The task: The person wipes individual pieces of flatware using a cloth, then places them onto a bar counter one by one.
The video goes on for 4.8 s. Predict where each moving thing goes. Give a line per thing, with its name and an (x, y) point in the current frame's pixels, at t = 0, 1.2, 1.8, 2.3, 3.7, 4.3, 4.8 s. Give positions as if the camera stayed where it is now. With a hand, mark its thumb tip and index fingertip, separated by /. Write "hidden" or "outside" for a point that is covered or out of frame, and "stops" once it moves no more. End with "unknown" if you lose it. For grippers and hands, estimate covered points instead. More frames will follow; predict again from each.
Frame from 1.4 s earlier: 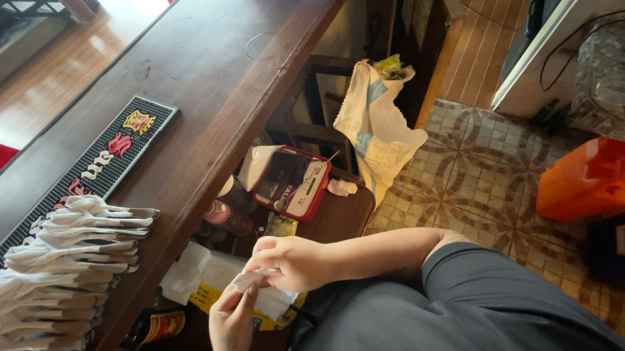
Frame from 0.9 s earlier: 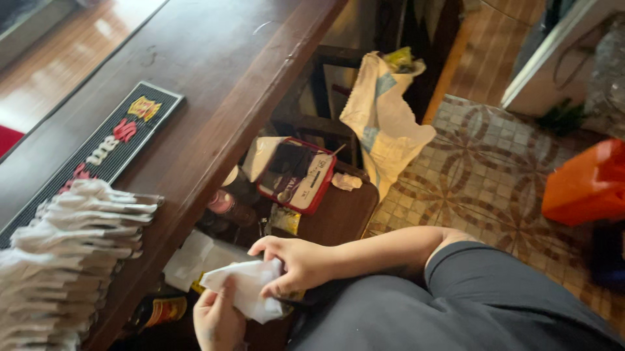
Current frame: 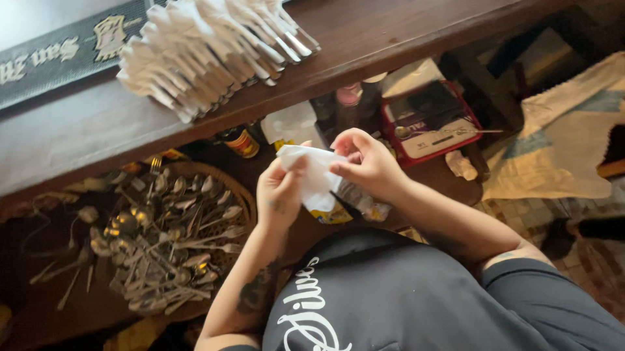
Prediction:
white paper napkin: (312, 174) (266, 168) (265, 172) (267, 176) (240, 164) (248, 169) (241, 166)
metal spoon and fork set: (340, 201) (303, 170) (298, 174) (300, 183) (286, 178) stops
left hand: (302, 161)/(309, 150) (256, 161)/(259, 150) (257, 170)/(263, 149) (272, 177)/(273, 165) (269, 172)/(274, 171) (280, 177)/(282, 178) (276, 175)/(279, 174)
right hand: (332, 166)/(337, 152) (310, 175)/(314, 182) (305, 172)/(305, 180) (310, 178)/(322, 193) (305, 186)/(309, 193) (306, 191)/(318, 197) (302, 194)/(308, 194)

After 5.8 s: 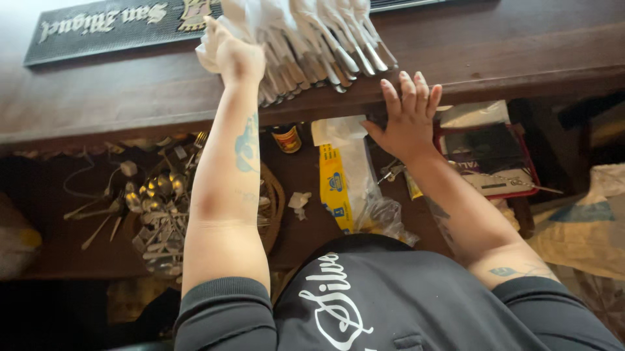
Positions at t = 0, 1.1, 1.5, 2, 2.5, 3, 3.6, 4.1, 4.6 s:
white paper napkin: hidden (341, 130) (324, 135) (280, 228) (274, 223) (268, 235) (281, 237) (291, 237) (284, 225)
left hand: (254, 45)/(213, 22) (272, 245)/(254, 225) (268, 245)/(251, 225) (286, 239)/(270, 214) (281, 243)/(269, 212) (280, 253)/(268, 217) (280, 240)/(276, 218) (288, 244)/(280, 213) (274, 225)/(265, 198)
right hand: (364, 123)/(388, 81) (349, 159)/(345, 149) (335, 150)/(330, 144) (289, 217)/(292, 217) (289, 221)/(290, 219) (277, 227)/(281, 229) (287, 232)/(287, 234) (299, 231)/(300, 237) (299, 219)/(303, 225)

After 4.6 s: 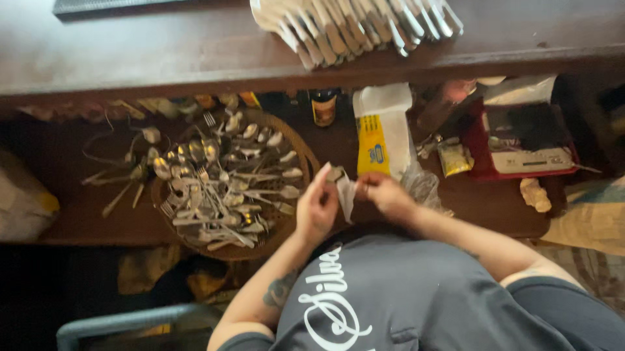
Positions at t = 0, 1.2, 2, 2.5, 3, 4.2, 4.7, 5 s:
white paper napkin: (345, 193) (361, 162) (294, 176) (300, 181) (291, 185) (292, 165) (312, 168) (310, 162)
small stack of white napkins: hidden (372, 93) (370, 94) (370, 95) (370, 96) (334, 145) (338, 161) (333, 172)
left hand: (334, 193)/(327, 165) (325, 182)/(323, 164) (272, 168)/(285, 160) (281, 172)/(290, 165) (281, 175)/(288, 169) (280, 160)/(290, 150) (318, 171)/(312, 144) (309, 163)/(312, 145)
right hand: (355, 189)/(356, 196) (370, 139)/(363, 139) (397, 109)/(384, 91) (392, 100)/(378, 89) (391, 98)/(382, 89) (353, 144)/(354, 136) (339, 162)/(337, 150) (341, 171)/(336, 156)

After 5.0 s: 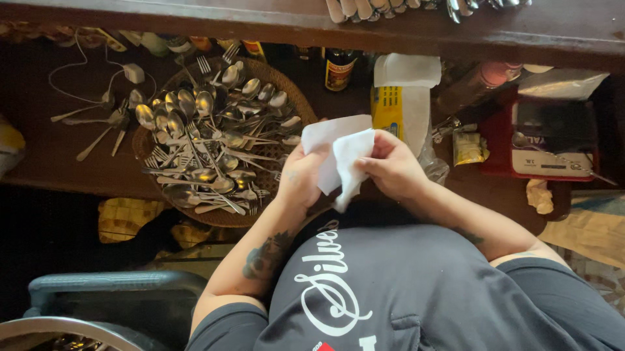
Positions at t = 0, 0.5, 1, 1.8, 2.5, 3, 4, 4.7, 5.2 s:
white paper napkin: (325, 144) (331, 152) (328, 158) (313, 151) (330, 145) (299, 179) (244, 247) (250, 227) (225, 176)
small stack of white napkins: (353, 162) (360, 157) (357, 168) (352, 166) (351, 166) (388, 70) (401, 73) stops
metal spoon and fork set: hidden hidden hidden hidden hidden hidden hidden (308, 79) (332, 140)
left hand: (323, 146)/(328, 124) (322, 146)/(336, 133) (316, 142)/(339, 127) (305, 145)/(299, 118) (328, 154)/(321, 120) (288, 185)/(287, 167) (234, 263)/(232, 247) (238, 239)/(237, 223) (220, 177)/(213, 153)
right hand: (359, 160)/(355, 142) (354, 155)/(353, 141) (349, 160)/(351, 142) (356, 165)/(350, 147) (347, 154)/(346, 142) (398, 64)/(408, 56) (282, 106)/(280, 98) (295, 89)/(300, 81) (333, 99)/(318, 88)

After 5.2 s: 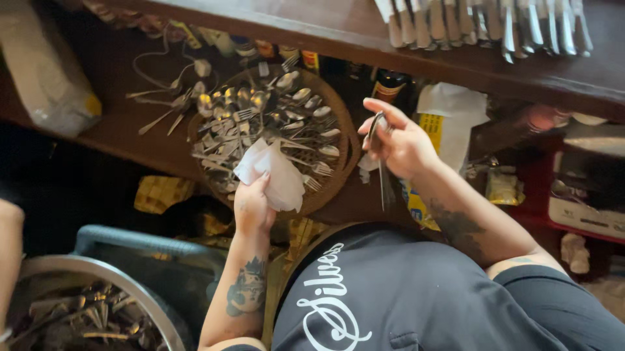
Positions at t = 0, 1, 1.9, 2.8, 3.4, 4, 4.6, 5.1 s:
white paper napkin: (271, 174) (318, 147) (345, 166) (317, 153) (354, 175) (373, 190) (380, 186) (379, 194)
metal spoon and fork set: (379, 156) (363, 174) (377, 152) (359, 176) (364, 191) (378, 210) stops
left hand: (267, 173)/(265, 151) (320, 159)/(328, 146) (346, 168)/(359, 159) (301, 136)/(323, 129) (358, 167)/(365, 131) (372, 177)/(372, 106) (380, 177)/(380, 113) (368, 182)/(377, 115)
right hand: (387, 117)/(373, 105) (373, 190)/(354, 182) (358, 167)/(367, 167) (370, 186)/(345, 172) (372, 184)/(381, 168) (398, 174)/(392, 165) (407, 165)/(406, 143) (408, 156)/(409, 159)

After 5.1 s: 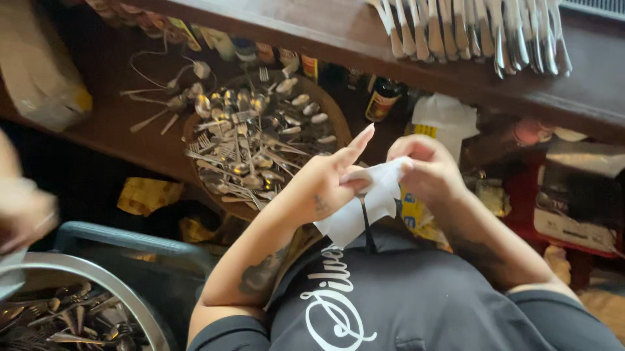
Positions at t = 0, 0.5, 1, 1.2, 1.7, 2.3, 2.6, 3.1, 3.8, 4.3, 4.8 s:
white paper napkin: (365, 200) (348, 205) (350, 206) (342, 203) (346, 200) (365, 197) (359, 195) (345, 197) (321, 157) (330, 156) (328, 150)
metal spoon and fork set: (365, 216) (364, 220) (366, 221) (366, 223) (369, 216) (371, 221) (368, 220) (364, 221) (359, 173) (361, 168) (369, 177)
left hand: (356, 187)/(367, 124) (352, 184)/(361, 120) (354, 188)/(363, 125) (350, 182)/(364, 134) (352, 175)/(367, 163) (346, 219)/(364, 204) (358, 179)/(367, 179) (346, 181)/(355, 182) (316, 147)/(322, 133) (330, 151)/(324, 115) (341, 164)/(349, 152)
right hand: (394, 166)/(395, 169) (377, 198)/(358, 179) (364, 181)/(361, 163) (359, 177)/(368, 171) (365, 170)/(372, 169) (370, 178)/(376, 168) (366, 181)/(367, 175) (355, 195)/(361, 193) (358, 185)/(358, 174) (372, 170)/(369, 183) (370, 178)/(375, 180)

